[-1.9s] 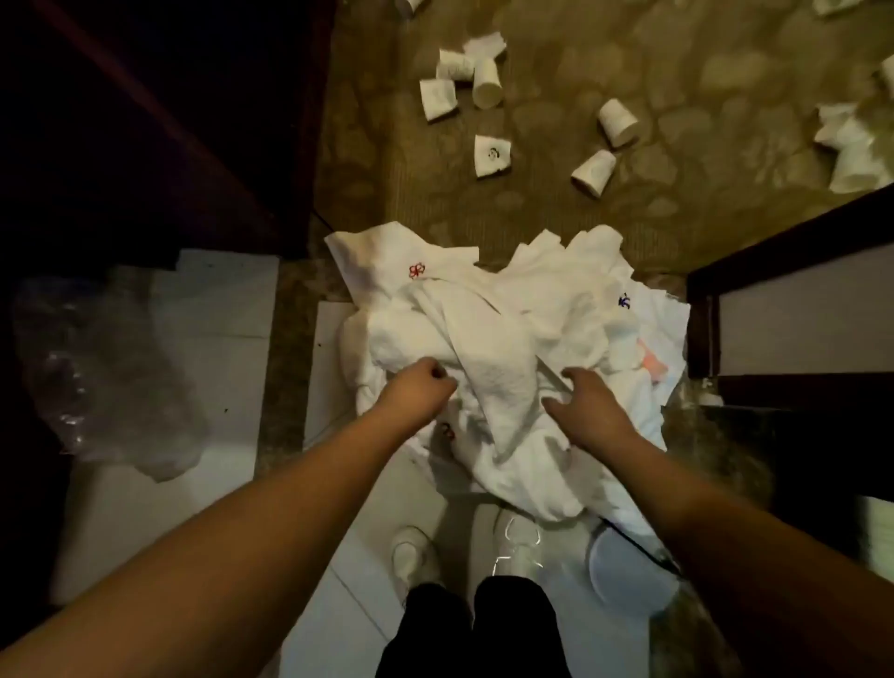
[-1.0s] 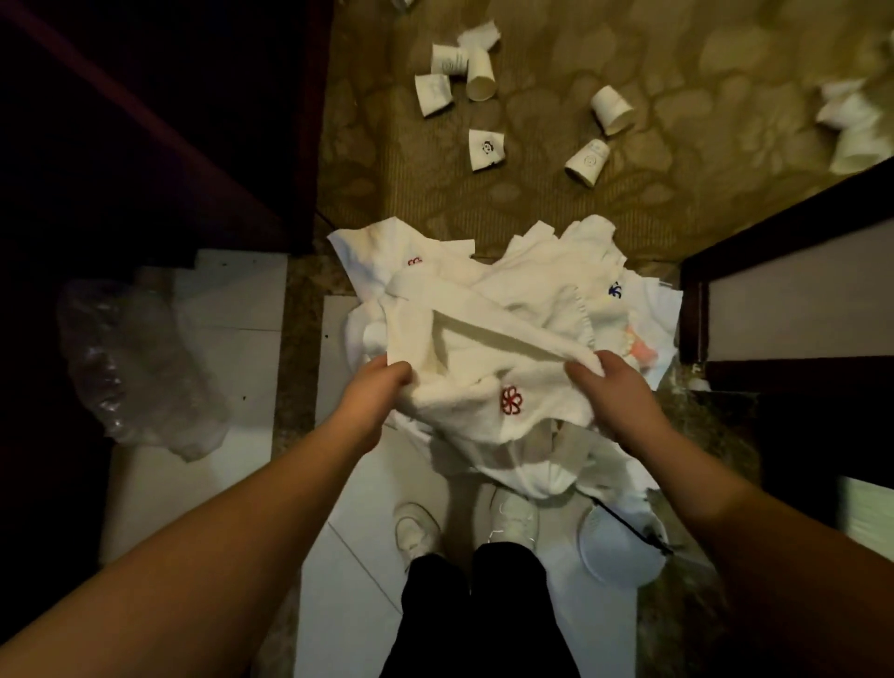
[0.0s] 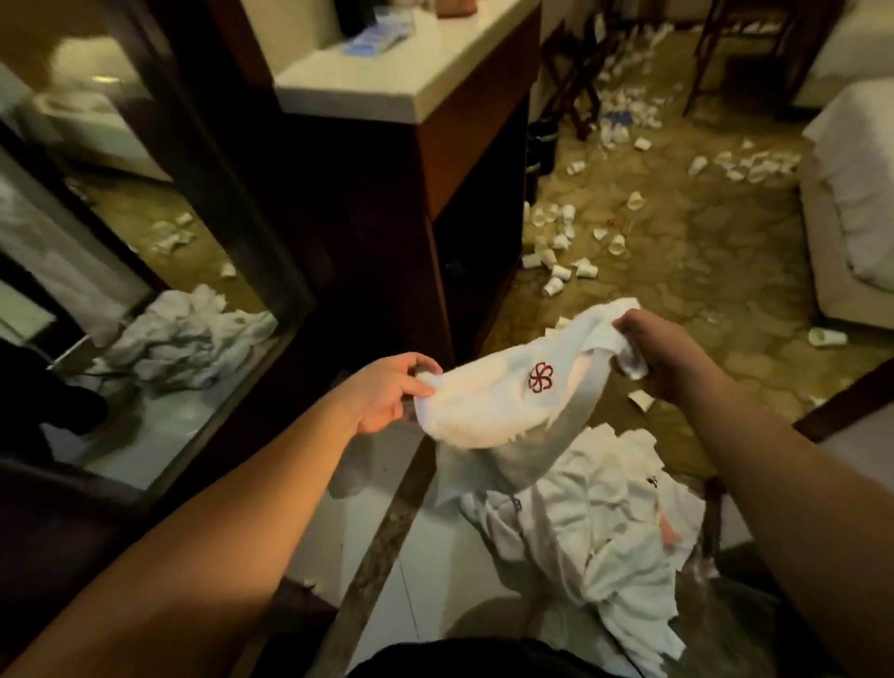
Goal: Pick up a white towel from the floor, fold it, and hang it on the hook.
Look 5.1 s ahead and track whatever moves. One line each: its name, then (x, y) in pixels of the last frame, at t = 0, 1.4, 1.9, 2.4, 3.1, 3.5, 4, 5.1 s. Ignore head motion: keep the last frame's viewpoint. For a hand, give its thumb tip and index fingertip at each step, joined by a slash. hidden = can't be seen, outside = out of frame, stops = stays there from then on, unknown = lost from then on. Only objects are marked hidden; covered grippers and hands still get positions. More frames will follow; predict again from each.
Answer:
white towel with red flower: (520, 412) outside hidden hidden hidden hidden hidden hidden
left hand: (428, 394)/(442, 376) outside unknown
right hand: (617, 327)/(608, 324) outside unknown

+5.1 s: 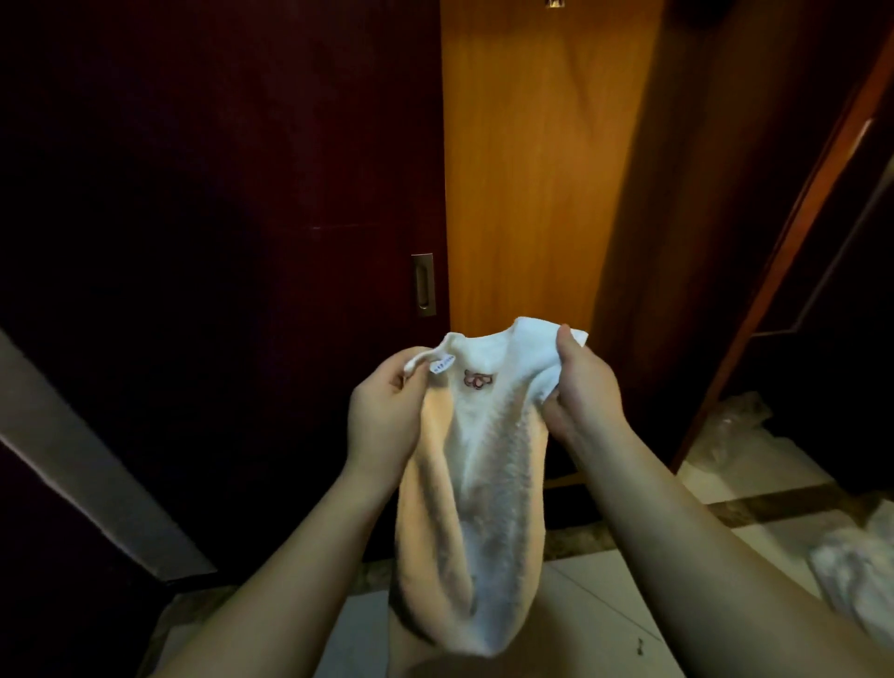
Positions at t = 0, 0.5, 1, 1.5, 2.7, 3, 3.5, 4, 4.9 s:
white towel with red flower: (475, 489) (468, 523) (454, 516) (484, 473) (487, 434) (490, 433) (515, 421) (495, 426) (492, 426)
left hand: (434, 362)/(444, 354) (444, 355)/(459, 338) (460, 342)/(504, 344) (455, 335)/(441, 307) (432, 308)/(404, 309) (413, 267)/(404, 228) (416, 261)/(428, 260) (388, 254)/(409, 272) (410, 267)/(418, 278)
right hand: (554, 328)/(535, 342) (466, 362)/(455, 342) (464, 375)/(468, 325) (501, 329)/(475, 323) (578, 277)/(559, 277) (583, 276)/(563, 274) (614, 245)/(591, 247) (618, 252)/(596, 251) (610, 252)/(589, 258)

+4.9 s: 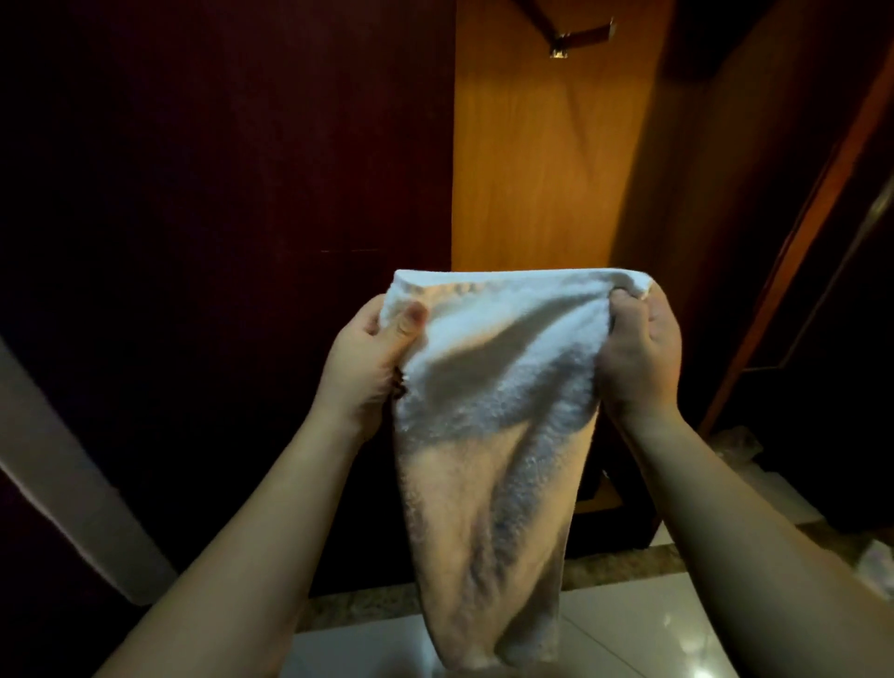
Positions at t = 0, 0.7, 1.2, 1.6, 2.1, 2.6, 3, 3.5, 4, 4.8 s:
white towel with red flower: (499, 454) (492, 473) (479, 474) (468, 476) (455, 478) (485, 462) (479, 457) (470, 435) (455, 408) (454, 398)
left hand: (426, 298)/(431, 308) (410, 285)/(431, 303) unknown
right hand: (614, 291)/(595, 296) (592, 354)/(535, 335) unknown

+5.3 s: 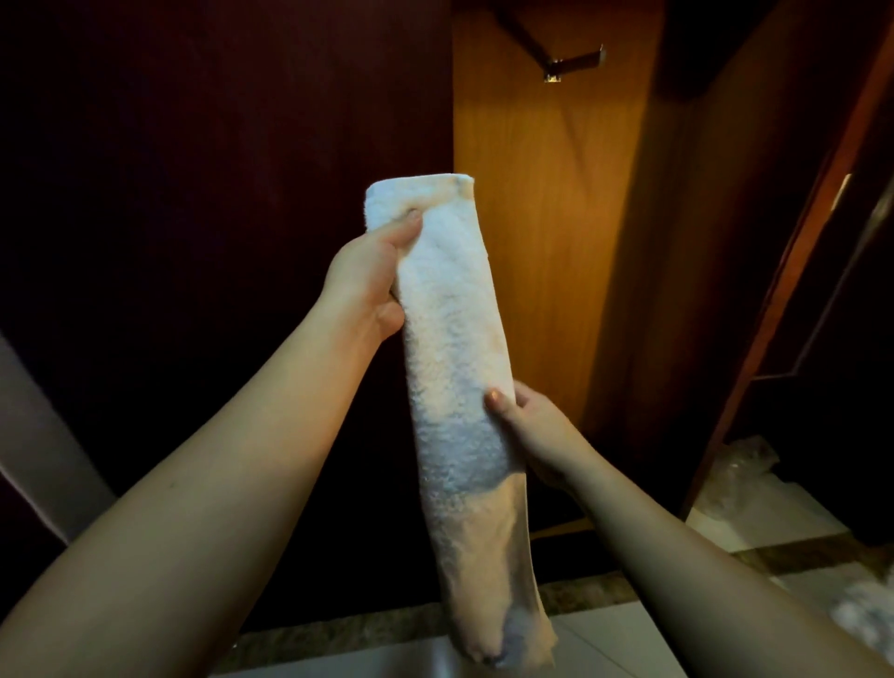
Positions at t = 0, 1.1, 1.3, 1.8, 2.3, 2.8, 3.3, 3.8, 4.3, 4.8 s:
white towel with red flower: (461, 412) (450, 426) (454, 428) (466, 447) (496, 378) (527, 284) (552, 276) (533, 265) (512, 298) (528, 310)
left hand: (430, 221)/(438, 230) (414, 231)/(428, 243) (415, 231)/(423, 245) (408, 305)/(407, 317) (430, 343)/(443, 356) (534, 355)/(501, 304) (432, 393)/(434, 392) (308, 313)/(307, 295) (337, 375)/(357, 363) (352, 419)/(369, 406)
right hand: (481, 390)/(469, 390) (470, 498)/(455, 482) (473, 494)/(456, 475) (500, 475)/(461, 457) (510, 300)/(490, 313) (501, 216)/(503, 250) (582, 212)/(569, 234) (634, 214)/(640, 210) (622, 251)/(624, 244) (618, 249)/(604, 249)

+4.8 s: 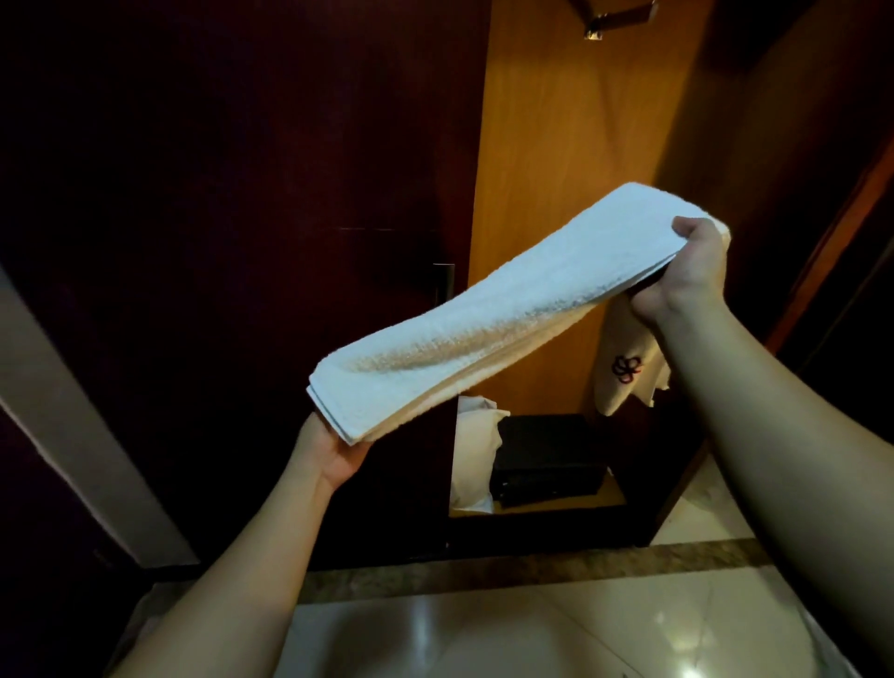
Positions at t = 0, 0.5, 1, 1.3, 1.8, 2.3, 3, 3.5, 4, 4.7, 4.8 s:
white towel with red flower: (552, 280) (567, 285) (594, 275) (597, 255) (578, 177) (681, 98) (718, 49) outside outside (614, 12) (612, 13)
left hand: (358, 379)/(376, 367) (409, 424)/(416, 412) (435, 441)/(444, 435) (478, 449)/(477, 452) (617, 258)/(621, 277) (695, 166)/(665, 190) (651, 58)/(659, 58) outside outside (557, 21)/(576, 41) (561, 18)/(571, 44)
right hand: (657, 221)/(639, 220) (667, 215)/(634, 207) (679, 193)/(662, 194) (652, 184)/(623, 192) (582, 122)/(569, 148) (686, 65)/(671, 90) (778, 40)/(745, 67) outside outside (664, 29)/(632, 54) (660, 35)/(631, 56)

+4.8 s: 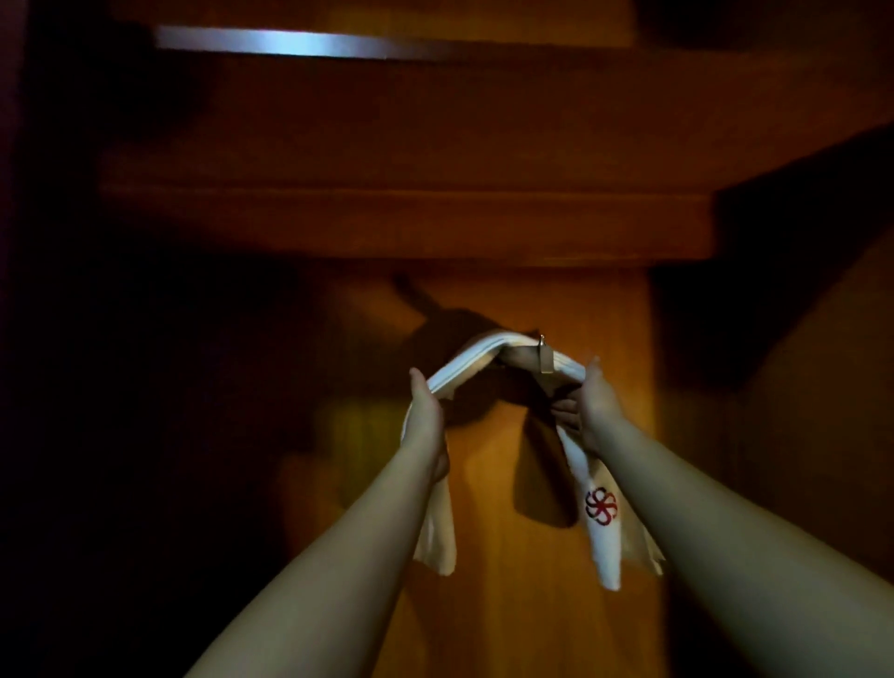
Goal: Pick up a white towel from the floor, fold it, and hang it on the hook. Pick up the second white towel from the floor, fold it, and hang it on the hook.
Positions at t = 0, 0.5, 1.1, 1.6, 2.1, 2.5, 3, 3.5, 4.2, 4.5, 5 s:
white towel with red flower: (500, 344) (499, 376) (502, 461) (502, 461) (502, 461) hidden hidden hidden hidden hidden hidden
left hand: (414, 358)/(454, 381) (485, 433)/(502, 431) (475, 605)/outside outside unknown
right hand: (588, 361)/(557, 383) (546, 416)/(535, 423) (585, 575)/(587, 622) outside unknown

